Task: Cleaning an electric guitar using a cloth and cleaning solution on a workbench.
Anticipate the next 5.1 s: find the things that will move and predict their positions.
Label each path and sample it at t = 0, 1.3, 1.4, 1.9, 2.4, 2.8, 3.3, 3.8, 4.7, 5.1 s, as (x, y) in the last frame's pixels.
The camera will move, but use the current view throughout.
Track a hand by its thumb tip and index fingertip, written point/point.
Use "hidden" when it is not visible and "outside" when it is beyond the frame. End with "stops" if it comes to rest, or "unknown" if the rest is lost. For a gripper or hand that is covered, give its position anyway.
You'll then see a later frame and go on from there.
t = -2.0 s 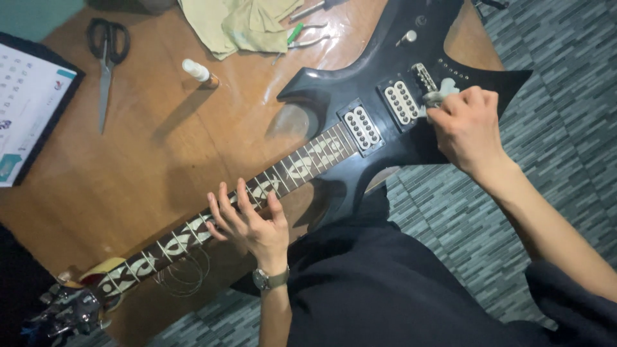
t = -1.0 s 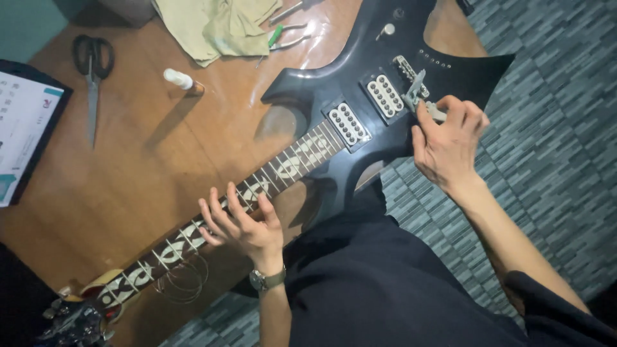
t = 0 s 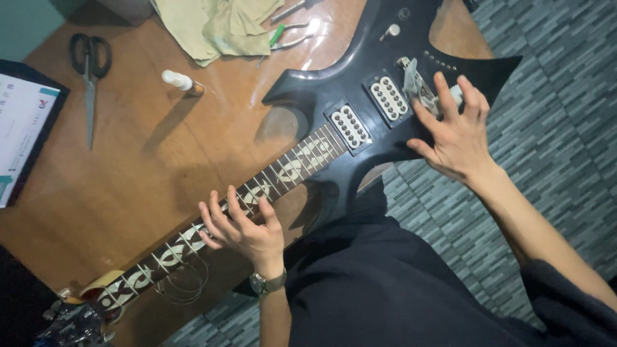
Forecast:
small pale blue-gray cleaning cloth: (424, 91) (403, 69) (402, 70) (408, 86) (395, 71) (391, 68) (393, 67) (391, 64) (395, 70) (437, 73)
right hand: (406, 146)/(416, 103) (422, 100)/(410, 89) (417, 96)/(409, 92) (414, 91)/(407, 96) (404, 75)/(396, 81) (399, 69)/(392, 74) (402, 69)/(392, 75) (394, 75)/(391, 78) (401, 68)/(388, 70) (448, 68)/(444, 64)

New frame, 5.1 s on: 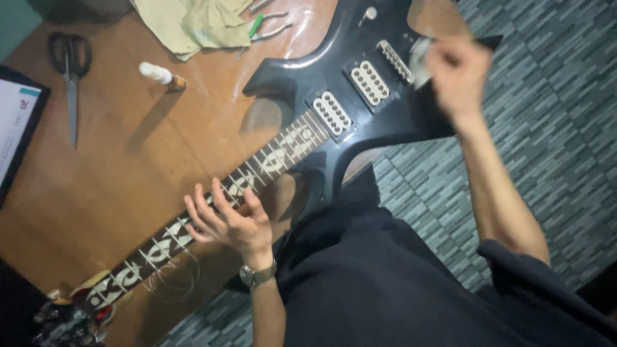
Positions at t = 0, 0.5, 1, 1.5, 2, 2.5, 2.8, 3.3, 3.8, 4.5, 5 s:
small pale blue-gray cleaning cloth: (420, 58) (416, 39) (410, 29) (393, 18) (400, 2) (409, 35) (408, 35) (410, 36) (406, 41) (409, 40) (428, 38)
right hand: (430, 51)/(426, 48) (423, 50)/(425, 41) (412, 33)/(415, 31) (418, 36)/(392, 23) (423, 25)/(398, 15) (411, 35)/(413, 37) (409, 35)/(414, 35) (431, 23)/(431, 20) (413, 34)/(408, 33) (415, 48)/(411, 47) (440, 30)/(437, 27)

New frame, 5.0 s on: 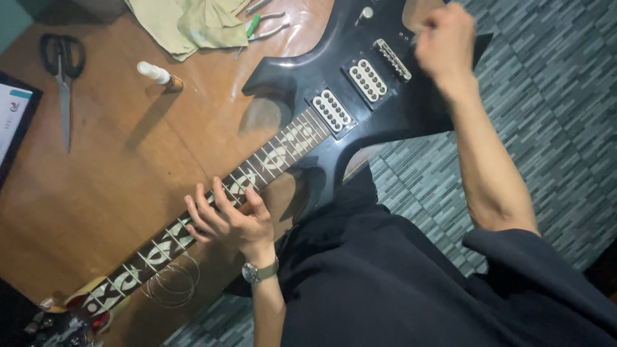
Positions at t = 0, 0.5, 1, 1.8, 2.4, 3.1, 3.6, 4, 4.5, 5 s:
small pale blue-gray cleaning cloth: (417, 37) (402, 48) (411, 41) (405, 37) (446, 37) (427, 38) (417, 43) (428, 71) (444, 39) (416, 35)
left hand: (246, 188)/(216, 179) (245, 186)/(215, 179) (245, 187)/(216, 179) (245, 186)/(217, 178) (244, 185)/(217, 178) (243, 185)/(216, 178) (244, 186)/(218, 180) (246, 186)/(218, 178) (300, 166)/(268, 139) (326, 157)/(307, 122)
right hand: (429, 29)/(426, 26) (414, 32)/(416, 32) (427, 53)/(409, 43) (419, 37)/(405, 35) (457, 36)/(443, 28) (425, 33)/(423, 26) (424, 35)/(420, 32) (439, 78)/(426, 66) (450, 43)/(443, 36) (426, 39)/(416, 31)

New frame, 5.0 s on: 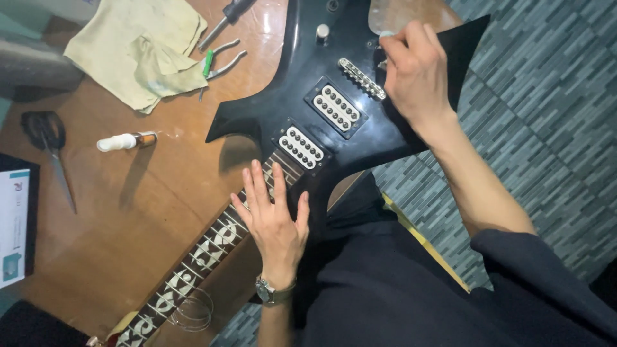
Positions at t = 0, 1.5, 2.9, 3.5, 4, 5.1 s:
small pale blue-gray cleaning cloth: (387, 40) (432, 53) (441, 117) (380, 125) (377, 133) outside
left hand: (304, 192)/(276, 165) (304, 192)/(274, 166) (297, 207)/(274, 179) (296, 209)/(275, 179) (299, 201)/(278, 175) (290, 195)/(274, 178)
right hand: (399, 44)/(385, 36) (410, 103)/(419, 61) (443, 119)/(435, 113) (378, 136)/(366, 137) (379, 147)/(373, 139) outside

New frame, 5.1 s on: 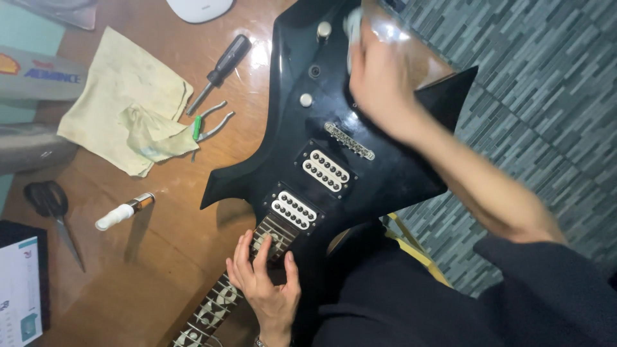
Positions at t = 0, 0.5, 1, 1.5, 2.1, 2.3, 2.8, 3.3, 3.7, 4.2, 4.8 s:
small pale blue-gray cleaning cloth: (353, 27) (352, 6) outside (286, 18) (346, 28) (370, 31) (389, 81) (388, 103) (405, 94) (377, 91) (348, 85)

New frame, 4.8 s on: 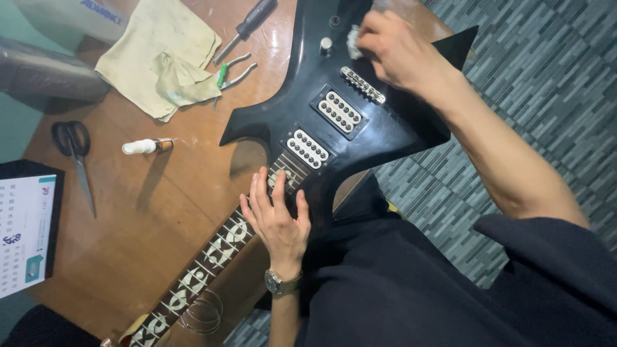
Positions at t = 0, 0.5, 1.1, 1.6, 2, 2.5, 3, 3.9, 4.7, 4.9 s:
small pale blue-gray cleaning cloth: (355, 42) (411, 80) (367, 65) (423, 119) (371, 111) (339, 80) (344, 47) (337, 67) (336, 62) (336, 70)
left hand: (298, 192)/(282, 174) (298, 191)/(282, 173) (299, 191)/(282, 174) (304, 201)/(280, 182) (324, 226)/(296, 204) stops
right hand: (376, 55)/(362, 49) (409, 91)/(406, 86) (387, 85)/(368, 72) (425, 129)/(414, 123) (381, 127)/(373, 117) (345, 78)/(342, 84) (359, 28)/(368, 20) (339, 66)/(340, 59) (346, 65)/(342, 63) (349, 74)/(346, 73)

